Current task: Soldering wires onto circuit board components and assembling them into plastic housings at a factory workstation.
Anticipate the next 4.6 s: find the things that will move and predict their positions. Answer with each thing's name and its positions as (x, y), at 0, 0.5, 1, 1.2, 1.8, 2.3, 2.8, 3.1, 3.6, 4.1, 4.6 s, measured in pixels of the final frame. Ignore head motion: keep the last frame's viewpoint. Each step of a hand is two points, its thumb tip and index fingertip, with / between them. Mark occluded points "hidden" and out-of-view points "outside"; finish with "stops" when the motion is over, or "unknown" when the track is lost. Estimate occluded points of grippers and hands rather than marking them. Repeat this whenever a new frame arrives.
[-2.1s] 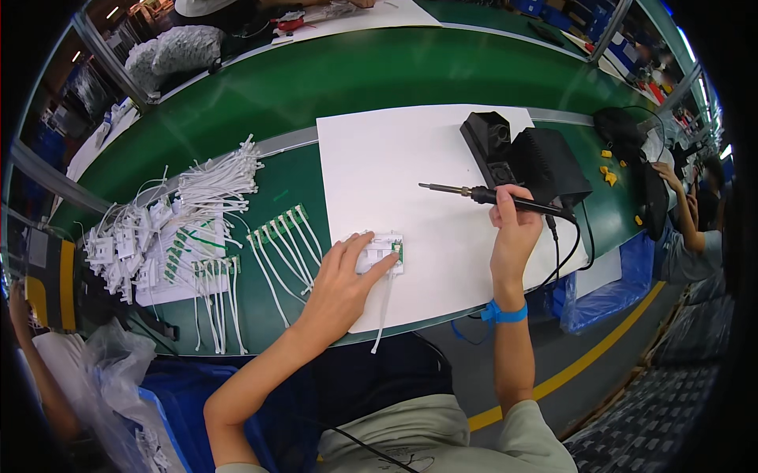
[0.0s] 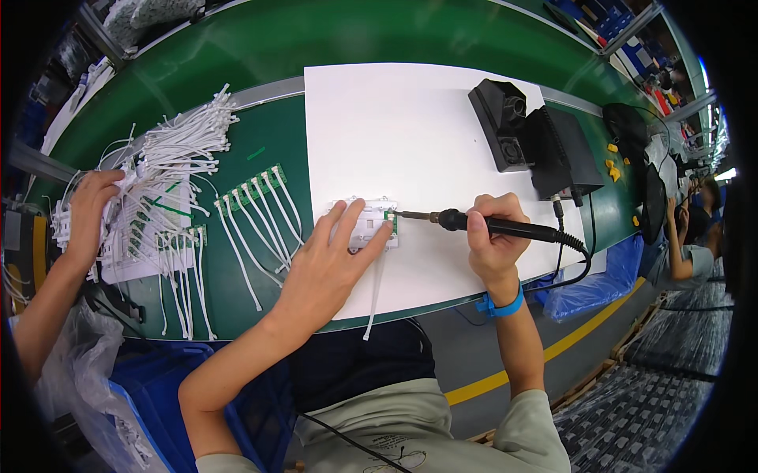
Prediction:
black soldering iron: (480, 223) (492, 220) (476, 229) (475, 226) (468, 234) (467, 235) (466, 235) (487, 221) (510, 202) (513, 176) (513, 171)
white plastic housing with circuit board and wire: (373, 223) (368, 217) (360, 218) (361, 217) (363, 212) (364, 213) (366, 211) (367, 210) (374, 183) (361, 191) (361, 191)
left hand: (340, 254)/(385, 225) (332, 248)/(375, 220) (324, 246)/(352, 221) (325, 245)/(353, 220) (324, 239)/(354, 215) (334, 236)/(357, 215) unknown
right hand: (464, 211)/(476, 213) (492, 204)/(501, 211) (466, 218)/(478, 216) (464, 219)/(476, 216) (450, 228)/(465, 224) unknown

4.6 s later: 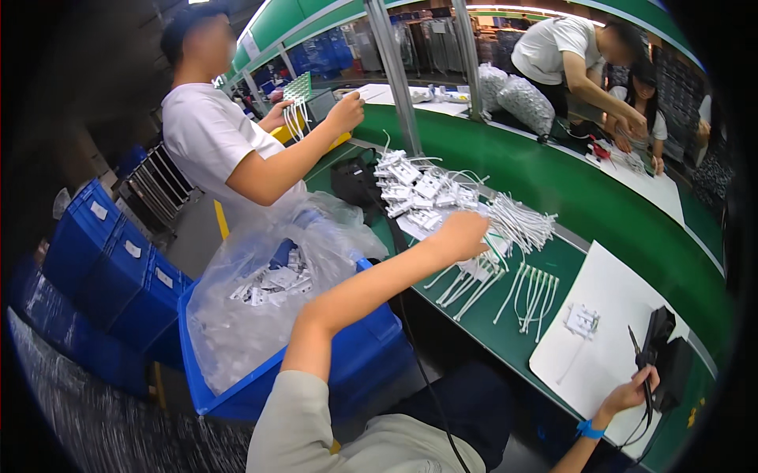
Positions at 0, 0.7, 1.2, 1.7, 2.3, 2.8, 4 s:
black soldering iron: (643, 369) (635, 392) (634, 393) (638, 393) stops
left hand: (484, 251)/(477, 231) (419, 229)/(405, 221) (418, 227)/(406, 219) (411, 216)/(397, 200) (409, 212)/(392, 206) (410, 213)/(396, 204) (405, 204)/(397, 200)
right hand: (649, 371)/(650, 367) (640, 397)/(642, 393) (641, 396)/(642, 393) (644, 397)/(644, 392) (643, 395)/(643, 391) (643, 390)/(643, 388) (641, 388)/(641, 388)

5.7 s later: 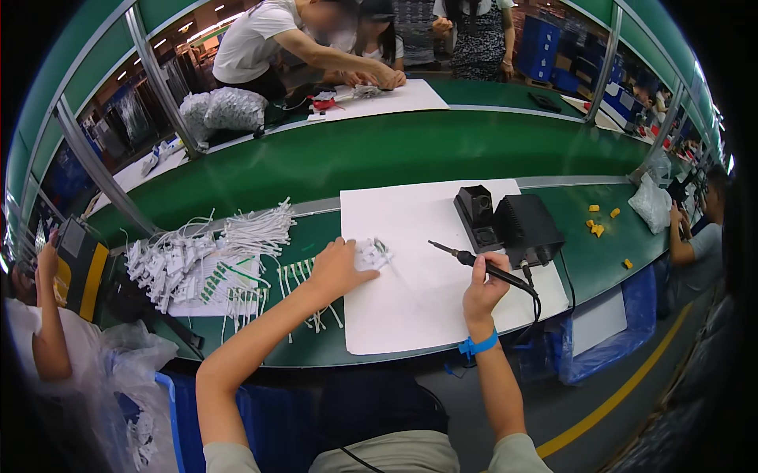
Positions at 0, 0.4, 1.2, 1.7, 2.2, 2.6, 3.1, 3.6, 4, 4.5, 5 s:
black soldering iron: (481, 264) (484, 261) (486, 261) (485, 262) (484, 262) (482, 263) (485, 259) (446, 274) (438, 278) (433, 277) (432, 276)
white plastic housing with circuit board and wire: (371, 254) (364, 247) (386, 281) (393, 284) (395, 284) (395, 291) (395, 285) stops
left hand: (373, 275)/(353, 246) (374, 266)/(344, 254) (375, 301)/(369, 266) (400, 301)/(373, 263) (399, 304)/(378, 259) (396, 312)/(374, 278) (397, 315)/(372, 304) (399, 309)/(372, 268) stops
right hand: (478, 255)/(481, 256) (484, 253)/(485, 255) (486, 253)/(488, 254) (485, 255)/(486, 256) (484, 253)/(486, 255) (484, 254)/(485, 256) (485, 253)/(486, 250) (435, 266)/(443, 267) (427, 272)/(435, 271) stops

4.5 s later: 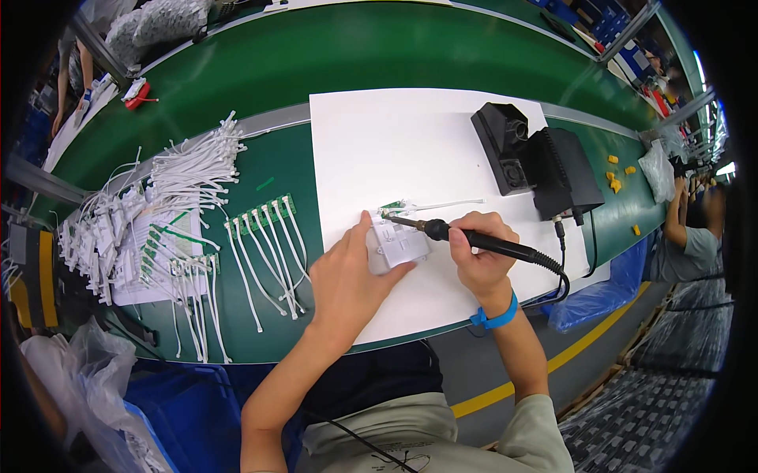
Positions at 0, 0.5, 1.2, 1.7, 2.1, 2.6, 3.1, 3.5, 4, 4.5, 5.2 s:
black soldering iron: (459, 235) (458, 233) (468, 230) (520, 219) (548, 208) (548, 196) (550, 195) (551, 197) (548, 199) (554, 200) (467, 238)
white plastic housing with circuit board and wire: (399, 234) (398, 233) (400, 234) (394, 234) (389, 224) (395, 212) (405, 219) (372, 215) (371, 216) (373, 223) (395, 223)
left hand: (407, 264)/(362, 213) (405, 266)/(361, 217) (405, 267)/(361, 216) (405, 258)/(371, 206) (442, 221)/(448, 211) (454, 204)/(454, 197) (401, 180)/(413, 166) (335, 236)/(333, 214) (349, 272)/(367, 236) (347, 284)/(374, 242) (365, 279)/(396, 242)
right hand: (444, 228)/(456, 225) (443, 226)/(453, 225) (455, 221)/(465, 221) (529, 216)/(529, 216) (556, 206)/(553, 204) (558, 200)/(558, 196) (560, 201)/(560, 193) (549, 201)/(556, 196) (550, 202)/(553, 192) (559, 200)/(561, 190) (453, 225)/(469, 226)

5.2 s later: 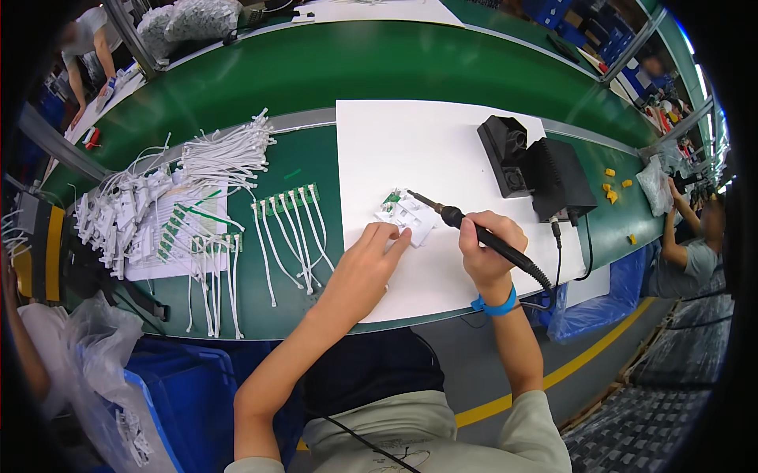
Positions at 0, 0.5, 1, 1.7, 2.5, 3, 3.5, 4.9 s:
black soldering iron: (471, 227) (455, 224) (453, 221) (461, 223) (451, 224) (465, 226) (567, 186) (534, 143)
left hand: (377, 267)/(408, 233) (392, 262)/(406, 231) (384, 269)/(410, 229) (385, 269)/(411, 230) (390, 264)/(407, 230) (385, 270)/(412, 229) (381, 268)/(407, 233) (382, 260)/(409, 227)
right hand: (459, 216)/(473, 216) (442, 216)/(455, 216) (444, 213)/(452, 213) (447, 214)/(461, 216) (437, 216)/(453, 218) (455, 220)/(467, 219) (565, 178)/(565, 181) (520, 134)/(524, 138)

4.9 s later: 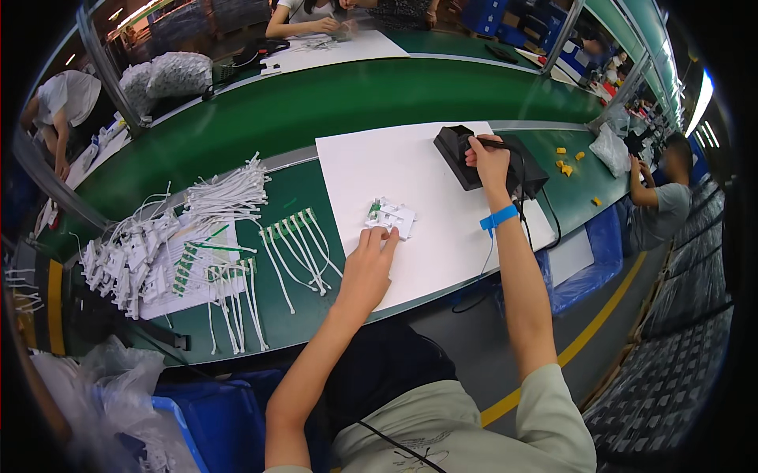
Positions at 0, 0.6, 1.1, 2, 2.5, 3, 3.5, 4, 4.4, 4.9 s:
white plastic housing with circuit board and wire: (390, 219) (393, 222) (399, 208) (315, 241) (275, 243) (296, 243) (307, 244) (255, 248) (247, 248) (229, 238)
left hand: (376, 263)/(393, 230) (383, 250)/(386, 228) (386, 221)/(372, 209) (323, 258)/(318, 241) (279, 256)/(269, 241) (307, 264)/(290, 241) (307, 275)/(288, 247) (244, 271)/(233, 247) (239, 270)/(229, 251) (233, 263)/(233, 265)
right hand: (470, 137)/(474, 140) (396, 240)/(407, 207) (397, 230)/(420, 200) (316, 273)/(339, 223) (299, 277)/(301, 233) (329, 267)/(322, 237) (341, 265)/(333, 233) (343, 260)/(336, 243) (341, 265)/(334, 251) (340, 269)/(333, 254)

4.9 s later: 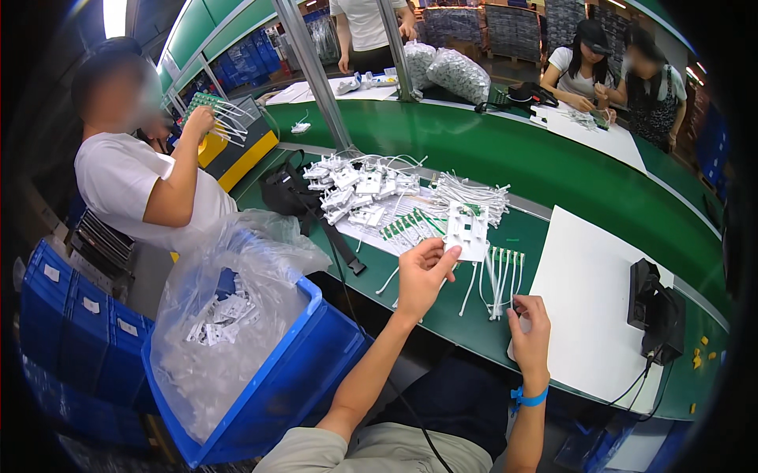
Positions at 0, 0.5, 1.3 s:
white plastic housing with circuit board and wire: (467, 231) (498, 170) (316, 180)
left hand: (457, 249)/(454, 249) (488, 182)/(484, 184) (311, 182)/(311, 182)

